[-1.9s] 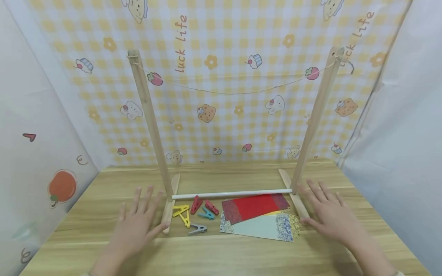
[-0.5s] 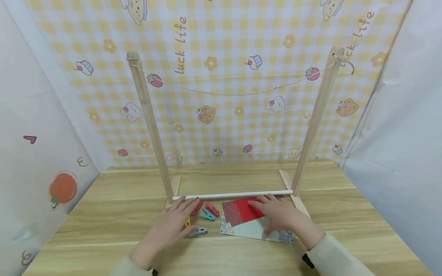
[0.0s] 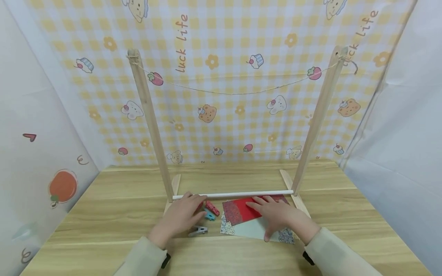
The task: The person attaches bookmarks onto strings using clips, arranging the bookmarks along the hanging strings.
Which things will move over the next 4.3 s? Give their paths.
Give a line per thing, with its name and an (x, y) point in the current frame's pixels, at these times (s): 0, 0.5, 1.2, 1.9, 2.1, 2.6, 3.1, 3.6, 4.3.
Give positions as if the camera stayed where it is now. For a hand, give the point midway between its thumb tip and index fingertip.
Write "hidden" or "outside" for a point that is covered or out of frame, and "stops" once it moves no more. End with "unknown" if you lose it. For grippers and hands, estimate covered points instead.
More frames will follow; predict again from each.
red bookmark with patterned ends: (252, 209) (252, 211) (255, 216) (256, 216) (256, 216) (257, 216) (257, 217) (261, 216) (269, 207)
red plastic clip: (213, 209) (214, 209) (215, 212) (219, 211) (219, 212) (221, 212) (221, 212) (223, 209) (224, 205)
left hand: (204, 207) (207, 207) (208, 208) (214, 209) (215, 209) (218, 208) (219, 212) (223, 209) (224, 203)
right hand: (252, 224) (252, 222) (255, 221) (256, 222) (256, 221) (256, 218) (256, 215) (256, 210) (264, 199)

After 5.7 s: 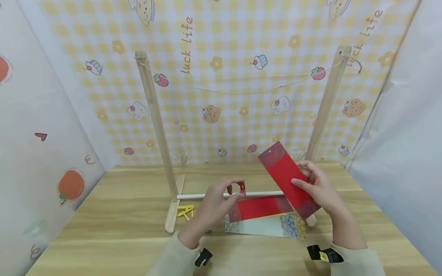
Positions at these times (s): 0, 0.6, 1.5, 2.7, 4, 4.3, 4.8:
red bookmark with patterned ends: (289, 180) (297, 166) (310, 136) (313, 121) stops
red plastic clip: (242, 189) (244, 160) (262, 113) (299, 67) (319, 73) (323, 73) (319, 77)
left hand: (243, 190) (244, 160) (263, 109) (303, 58) (325, 62) (329, 61) (321, 65)
right hand: (290, 175) (300, 160) (316, 132) (323, 114) (322, 112) (324, 113) (322, 119)

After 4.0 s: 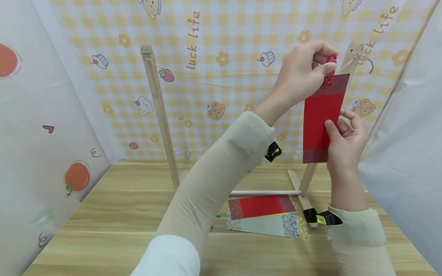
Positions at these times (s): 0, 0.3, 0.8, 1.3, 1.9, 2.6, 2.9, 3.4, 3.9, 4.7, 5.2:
left hand: (336, 60) (341, 59) (332, 63) (326, 69) (308, 80) (279, 118) (259, 131) (228, 148) (207, 163) (206, 183) (206, 191)
right hand: (331, 112) (332, 113) (331, 119) (333, 124) (354, 135) (325, 157) (304, 164) (269, 173) (251, 191) (247, 202) (246, 208)

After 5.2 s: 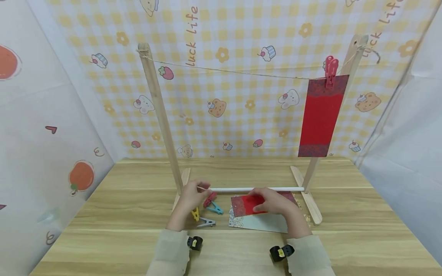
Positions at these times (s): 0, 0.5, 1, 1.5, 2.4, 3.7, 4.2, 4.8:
red bookmark with patterned ends: (258, 205) (260, 205) (264, 209) (263, 210) (265, 209) (255, 214) (253, 209) (254, 200)
red plastic clip: (210, 199) (212, 198) (213, 197) (212, 197) (211, 194) (211, 191) (212, 186) (217, 183)
left hand: (208, 190) (212, 195) (214, 199) (214, 200) (214, 197) (212, 190) (214, 184) (221, 183)
right hand: (248, 206) (249, 210) (254, 214) (256, 216) (256, 212) (246, 201) (246, 199) (251, 193)

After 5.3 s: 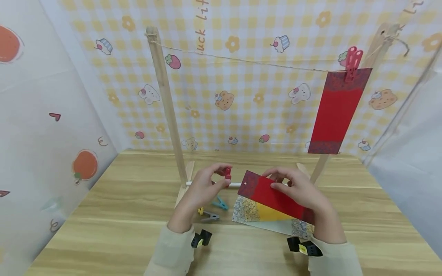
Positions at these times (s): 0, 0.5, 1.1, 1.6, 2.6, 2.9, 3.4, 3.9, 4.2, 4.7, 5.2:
red bookmark with patterned ends: (276, 198) (280, 189) (283, 182) (280, 171) (296, 154) (302, 147) (308, 137) (313, 124) (312, 122) (312, 118) (311, 118)
red plastic clip: (228, 175) (229, 174) (230, 170) (233, 160) (252, 132) (266, 124) (280, 107) (288, 84) (298, 73) (312, 57) (319, 57)
left hand: (229, 175) (231, 174) (230, 170) (235, 158) (254, 129) (269, 120) (284, 101) (293, 78) (304, 64) (319, 47) (326, 44)
right hand: (265, 183) (270, 173) (278, 163) (281, 153) (306, 134) (314, 127) (323, 116) (329, 102) (329, 99) stops

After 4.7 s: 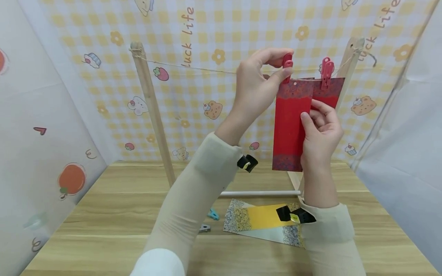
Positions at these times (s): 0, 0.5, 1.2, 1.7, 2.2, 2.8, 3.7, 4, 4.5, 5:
red plastic clip: (287, 68) (294, 68) (300, 72) (300, 78) (300, 81) (297, 84) stops
left hand: (293, 59) (300, 56) (307, 62) (306, 68) (305, 71) (298, 71) (292, 85) (292, 94) (281, 110) (264, 126)
right hand: (307, 103) (306, 105) (308, 106) (308, 107) (310, 108) (312, 113) (320, 124) (324, 129) (320, 139) (304, 151)

